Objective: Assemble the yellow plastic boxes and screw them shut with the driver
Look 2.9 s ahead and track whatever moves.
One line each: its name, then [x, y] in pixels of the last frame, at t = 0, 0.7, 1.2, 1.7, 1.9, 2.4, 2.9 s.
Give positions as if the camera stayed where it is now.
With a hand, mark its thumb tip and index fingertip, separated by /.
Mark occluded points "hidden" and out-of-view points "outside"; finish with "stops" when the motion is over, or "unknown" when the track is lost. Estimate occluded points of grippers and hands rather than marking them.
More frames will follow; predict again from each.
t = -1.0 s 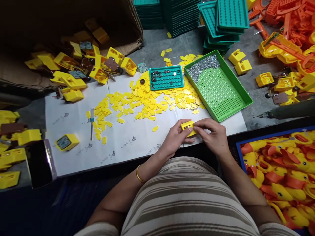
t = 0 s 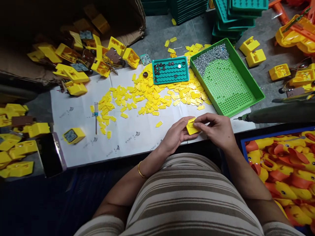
yellow plastic box: [192, 127] [187, 127] [193, 130] [200, 130] stops
grey electric screwdriver: [283, 114] [283, 114] [299, 106] [298, 126] [288, 127] [275, 121] [278, 123]
left hand: [188, 120]/[195, 119] [190, 122]/[193, 121] [193, 124]/[195, 123] [203, 126]/[204, 125] stops
right hand: [195, 123]/[194, 124] [194, 128]/[188, 126] [305, 103]/outside [285, 118]/[275, 109] [264, 126]/[253, 115] [250, 121]/[241, 115] [261, 129]/[258, 111]

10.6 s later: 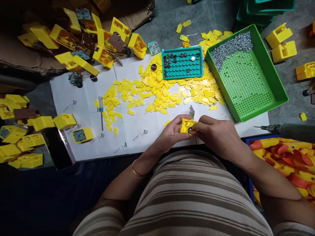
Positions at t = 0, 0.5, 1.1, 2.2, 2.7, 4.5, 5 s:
yellow plastic box with wired circuit board: [188, 127] [186, 131] [186, 132] [184, 128] [187, 130] [198, 124] [214, 128]
grey electric screwdriver: [296, 131] [296, 131] [296, 131] [296, 131] [296, 131] [296, 131] outside
left hand: [193, 137]/[191, 119] [195, 137]/[189, 126] [194, 131]/[192, 128] [184, 132]/[190, 120] [189, 138]/[193, 123] [201, 126]/[203, 119] [219, 130]/[218, 122]
right hand: [197, 130]/[197, 132] [206, 120]/[201, 106] [198, 121]/[197, 118] [196, 144]/[183, 140] [196, 141]/[189, 140] [283, 129]/outside outside

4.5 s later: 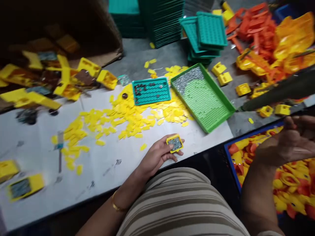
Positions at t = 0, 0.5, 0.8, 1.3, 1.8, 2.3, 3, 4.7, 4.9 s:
yellow plastic box with wired circuit board: [174, 143] [189, 144] [194, 144] [195, 144] [194, 142] [194, 141] [194, 140] [168, 145] [161, 141]
grey electric screwdriver: [281, 90] [284, 77] outside [305, 92] [293, 89] [285, 85] [267, 138] [252, 124] [252, 124]
left hand: [176, 144]/[179, 136] [192, 145]/[192, 137] [198, 145]/[197, 139] [198, 145]/[198, 139] [199, 143]/[198, 137] [198, 143]/[196, 137] [196, 142]/[198, 135] [164, 153]/[172, 133] [158, 153]/[166, 129]
right hand: [232, 138]/[242, 111] [245, 92]/[249, 71] outside/[299, 64] [268, 88]/[261, 83] [259, 86]/[254, 84] [255, 84]/[252, 83] [253, 148]/[241, 130] unknown

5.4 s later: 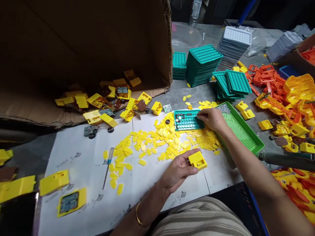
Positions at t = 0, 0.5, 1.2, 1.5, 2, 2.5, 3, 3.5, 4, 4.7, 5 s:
yellow plastic box with wired circuit board: [197, 161] [191, 156] [177, 147] [176, 148] [178, 147] [180, 149] [178, 148] [182, 149] [193, 160] stops
left hand: [199, 172]/[199, 151] [192, 163]/[192, 146] [184, 151]/[177, 140] [183, 151]/[176, 142] [182, 150]/[178, 141] [183, 151]/[178, 142] [184, 152]/[177, 142] [186, 152]/[180, 142] [194, 168]/[203, 164] [194, 161]/[193, 152] [196, 165]/[193, 154]
right hand: [198, 118]/[196, 117] [198, 118]/[196, 117] [185, 147]/[184, 147] [185, 147]/[182, 146] [185, 147]/[184, 147] [189, 146]/[190, 145] [185, 148]/[185, 148] [191, 151]/[191, 150] [218, 150]/[220, 148] [206, 164]/[203, 164] [199, 165]/[197, 164]

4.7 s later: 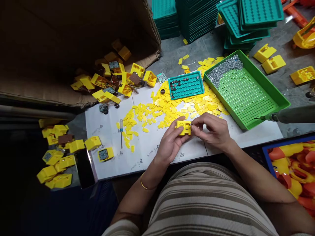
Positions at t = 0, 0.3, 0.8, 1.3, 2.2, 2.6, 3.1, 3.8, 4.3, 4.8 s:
yellow plastic box with wired circuit board: [184, 128] [182, 127] [174, 127] [178, 129] [169, 125] [166, 124] [166, 123] [172, 127] [178, 139] [165, 152]
left hand: [184, 126]/[185, 118] [185, 129]/[185, 119] [175, 127]/[174, 119] [177, 128]/[177, 121] [169, 126]/[169, 119] [166, 124]/[166, 118] [168, 123]/[166, 116] [172, 127]/[173, 120] [179, 139]/[175, 133] [169, 154]/[164, 146]
right hand: [194, 127]/[193, 128] [189, 129]/[189, 130] [192, 130]/[191, 127] [184, 127]/[183, 126] [174, 99]/[172, 99] [178, 99]/[176, 100] [172, 121]/[172, 122] [173, 126]/[176, 117] [185, 143]/[180, 133] [179, 139]/[178, 139]

